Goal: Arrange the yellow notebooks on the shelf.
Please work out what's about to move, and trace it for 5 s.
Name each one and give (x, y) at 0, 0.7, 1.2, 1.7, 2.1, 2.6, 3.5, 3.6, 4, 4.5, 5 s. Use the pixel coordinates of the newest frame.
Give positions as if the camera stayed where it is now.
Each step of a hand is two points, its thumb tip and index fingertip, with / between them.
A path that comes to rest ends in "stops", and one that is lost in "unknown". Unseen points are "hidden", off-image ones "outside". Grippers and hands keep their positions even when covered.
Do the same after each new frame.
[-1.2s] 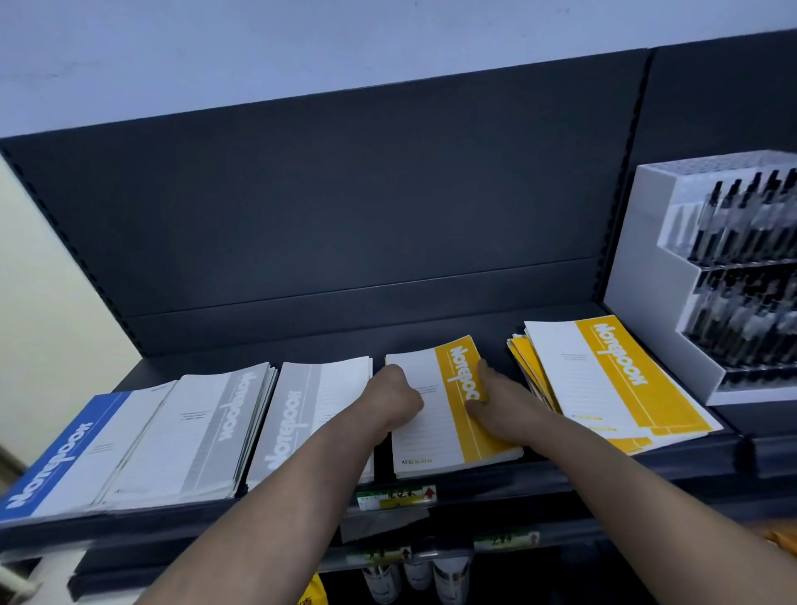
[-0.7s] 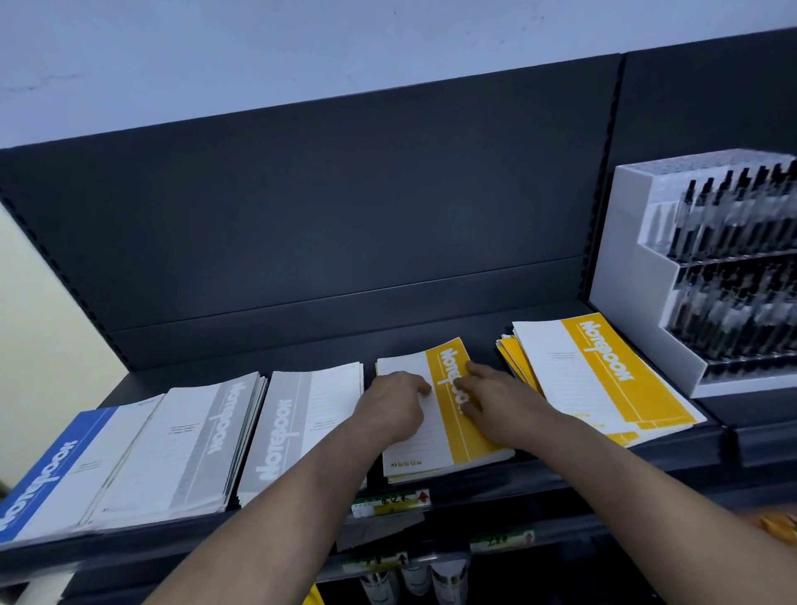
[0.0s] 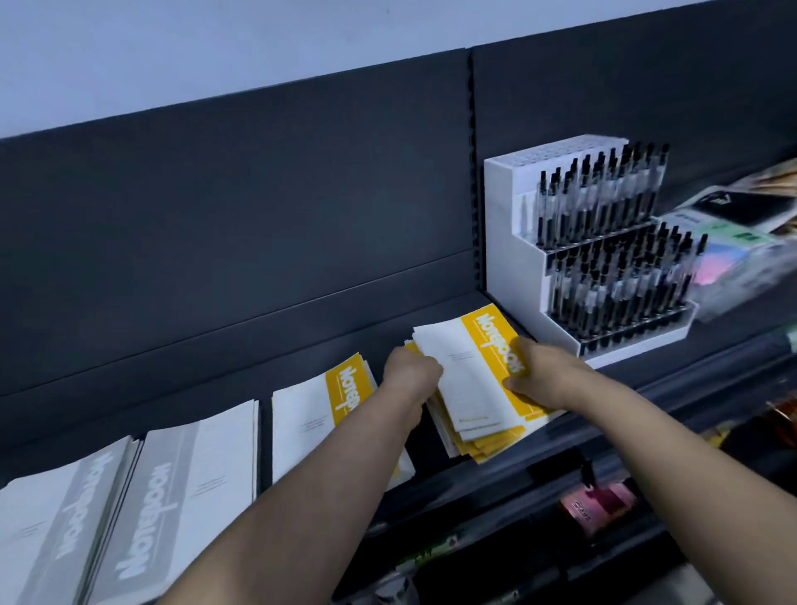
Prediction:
stack of yellow and white notebooks: (477, 372) (484, 371) (468, 305) (457, 299) (329, 393) (331, 431) (322, 419) stops
stack of yellow and white notebooks: (486, 445) (486, 445) (486, 445) (486, 445) (486, 445) (486, 445) (459, 393) (468, 390) (478, 378) (478, 323) (457, 330)
left hand: (433, 370)/(433, 368) (435, 361)/(437, 355) (429, 315)/(423, 299) (419, 319)/(417, 294) (291, 399)/(295, 381) (292, 443)/(291, 429) (446, 383)/(437, 387) (453, 386)/(453, 381) (463, 382)/(447, 375) (441, 337)/(432, 312) (431, 350)/(408, 312)
right hand: (503, 380)/(514, 352) (522, 372)/(526, 349) (515, 326)/(512, 278) (505, 316)/(500, 287) (376, 373)/(359, 363) (364, 403)/(366, 380) (490, 367)/(485, 336) (499, 368)/(500, 332) (482, 384)/(511, 351) (507, 332)/(541, 272) (489, 351)/(510, 292)

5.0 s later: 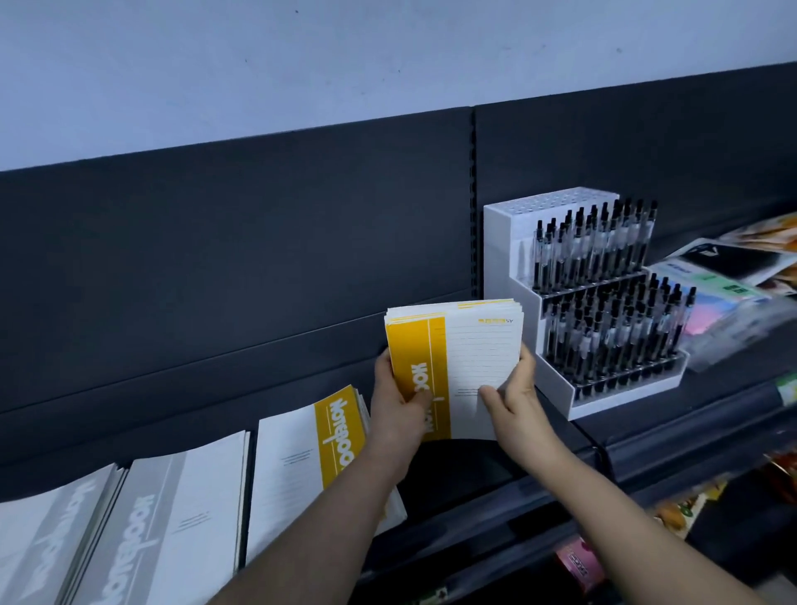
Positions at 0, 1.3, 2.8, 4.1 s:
stack of yellow and white notebooks: (314, 455) (314, 455) (320, 475) (335, 469)
stack of yellow and white notebooks: (455, 372) (476, 425) stops
left hand: (428, 388)/(406, 349) (452, 426)/(433, 423) (285, 477)/(275, 460) (115, 550)/(122, 523)
right hand: (485, 392)/(507, 334) (494, 410)/(504, 363) (346, 455)/(344, 429) (270, 508)/(263, 487)

